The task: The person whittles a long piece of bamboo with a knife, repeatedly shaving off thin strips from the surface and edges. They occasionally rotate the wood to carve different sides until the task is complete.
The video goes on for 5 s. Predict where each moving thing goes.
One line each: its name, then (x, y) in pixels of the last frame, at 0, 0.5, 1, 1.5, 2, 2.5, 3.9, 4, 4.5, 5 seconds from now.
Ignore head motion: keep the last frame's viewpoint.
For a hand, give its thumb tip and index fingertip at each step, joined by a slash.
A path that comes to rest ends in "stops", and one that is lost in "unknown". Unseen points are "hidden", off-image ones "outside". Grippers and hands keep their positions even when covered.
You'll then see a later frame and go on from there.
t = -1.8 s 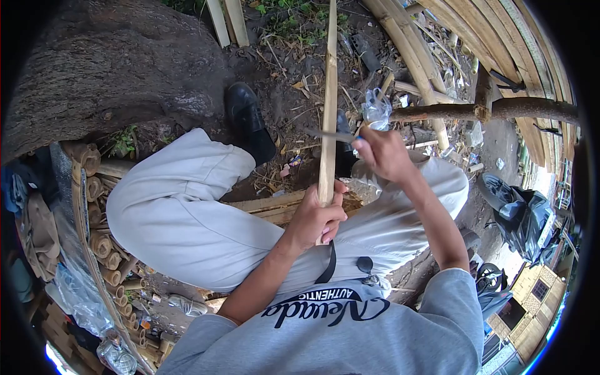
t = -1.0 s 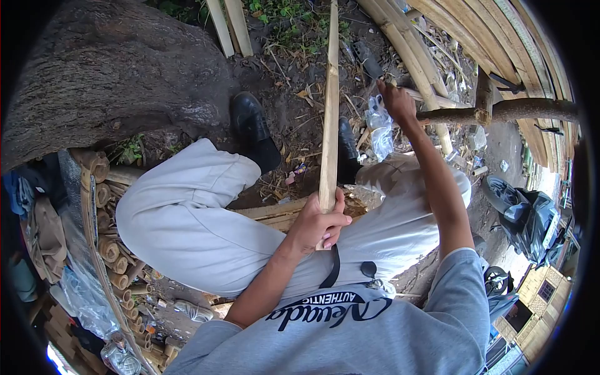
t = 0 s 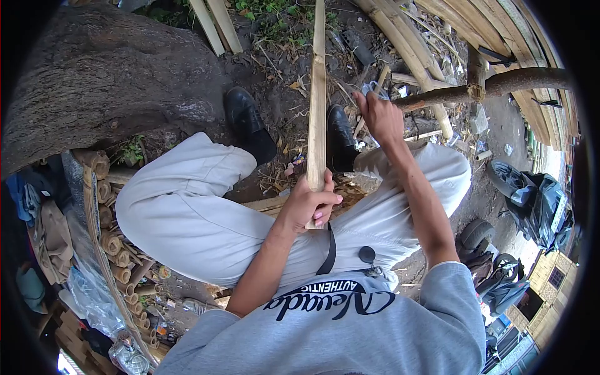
knife with blue handle: (356, 101) (330, 91) (320, 169) (342, 66) (317, 171) (344, 50) (318, 180) (318, 176) (349, 86) (347, 112)
left hand: (339, 200)/(330, 180) (338, 202)/(330, 182) (339, 199)/(333, 188) (339, 200)/(330, 180) (335, 200)/(332, 182) (337, 199)/(329, 180) (335, 205)/(333, 190) (335, 205)/(332, 187) (347, 196)/(337, 185) (335, 166)/(347, 178)
right hand: (349, 100)/(366, 111) (336, 94)/(354, 100) (325, 174)/(346, 170) (335, 75)/(353, 83) (326, 171)/(348, 165) (346, 54)/(358, 61) (328, 183)/(348, 176) (329, 172)/(348, 167) (348, 87)/(359, 108) (340, 120)/(352, 135)

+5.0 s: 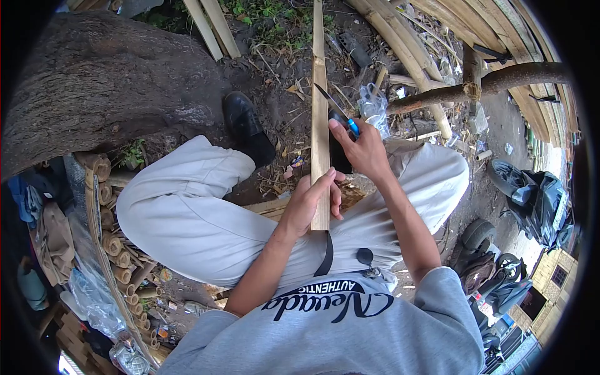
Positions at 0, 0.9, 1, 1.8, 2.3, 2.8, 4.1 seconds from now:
long bamboo strip: (320, 109) (317, 115) (317, 115) (312, 115) (310, 112) (307, 103) (309, 109)
knife with blue handle: (341, 113) (351, 122) (354, 126) (336, 146) (328, 125) (319, 145) (324, 134)
left hand: (329, 167)/(342, 179) (279, 161)/(338, 164) (277, 161)/(338, 164) (299, 157)/(318, 171) (300, 163)/(317, 177) (297, 158)/(317, 173) (305, 161)/(317, 177)
right hand: (334, 122)/(347, 137) (340, 135)/(345, 146) (339, 147)/(343, 154) (347, 152)/(356, 164) (333, 137)/(350, 133) (330, 143)/(345, 139) (329, 141)/(346, 137)

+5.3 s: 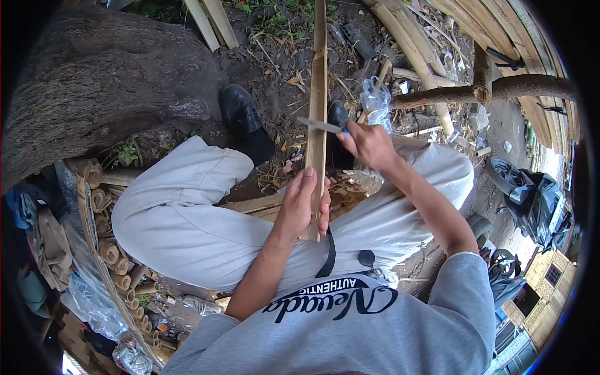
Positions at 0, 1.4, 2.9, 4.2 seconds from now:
long bamboo strip: (318, 112) (329, 108) (326, 111) (317, 102)
knife with blue handle: (332, 128) (367, 109) (339, 117) (387, 89)
left hand: (309, 167)/(327, 181) (317, 202)/(353, 166) (325, 173)/(331, 158) (326, 179)/(328, 168)
right hand: (338, 138)/(352, 138) (373, 116)/(372, 133) (353, 125)/(359, 137) (384, 89)/(390, 99)

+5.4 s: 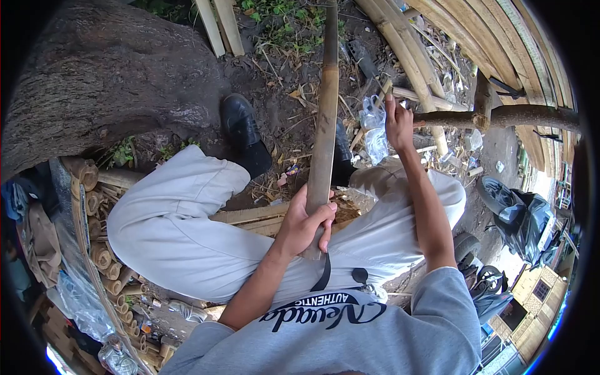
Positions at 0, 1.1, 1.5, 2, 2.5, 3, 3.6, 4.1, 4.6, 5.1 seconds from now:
long bamboo strip: (326, 124) (325, 124) (326, 122) (327, 125) (325, 125) (327, 126) (327, 126) (328, 127) (328, 120) (346, 126)
knife with blue handle: (386, 94) (341, 126) (334, 167) (374, 96) (337, 152) (366, 91) (336, 141) (334, 159) (324, 164) (361, 110)
right hand: (387, 98)/(387, 112) (351, 130)/(362, 137) (339, 168)/(358, 167) (372, 100)/(377, 113) (343, 155)/(360, 156) (366, 99)/(373, 111) (340, 148)/(358, 150) (338, 161)/(355, 161) (329, 169)/(345, 161) (364, 103)/(371, 117)

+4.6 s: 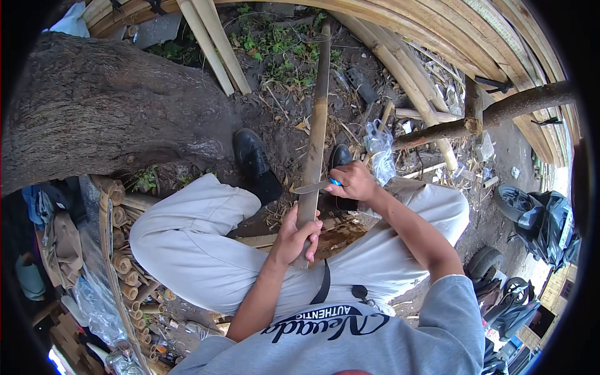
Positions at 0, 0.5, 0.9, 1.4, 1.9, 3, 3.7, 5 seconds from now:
long bamboo strip: (316, 145) (330, 148) (323, 146) (321, 147) (328, 151) (321, 148) (320, 150) (317, 154)
knife with blue handle: (321, 186) (355, 134) (335, 153) (327, 177) (354, 133) (332, 125) (342, 127) (315, 201)
left hand: (319, 223)/(318, 213) (334, 225)/(331, 215) (326, 221)/(326, 211) (327, 223)/(324, 214) (333, 225)/(329, 215) (330, 222)/(328, 212) (331, 224)/(326, 211) (324, 228)/(316, 217)
right hand: (324, 189)/(340, 182) (357, 127)/(367, 139) (348, 156)/(357, 167) (331, 182)/(344, 177) (353, 127)/(364, 138) (340, 129)/(351, 140) (343, 138)/(362, 144) (318, 206)/(343, 203)

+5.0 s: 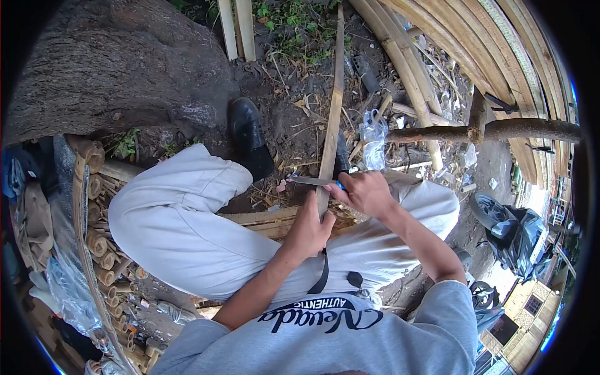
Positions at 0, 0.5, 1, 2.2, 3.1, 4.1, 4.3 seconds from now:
knife with blue handle: (324, 183) (358, 98) (320, 177) (315, 178) stops
left hand: (332, 212)/(321, 200) (331, 210)/(318, 200) (328, 210)/(314, 194) (322, 209)/(312, 191) (326, 209)/(315, 184) (325, 211)/(315, 193) (321, 208)/(311, 189)
right hand: (328, 188)/(352, 189) (355, 105)/(366, 115) (327, 179)/(346, 179) (317, 186)/(343, 185) (316, 185)/(337, 183) (321, 187)/(344, 189) (319, 184)/(342, 182)

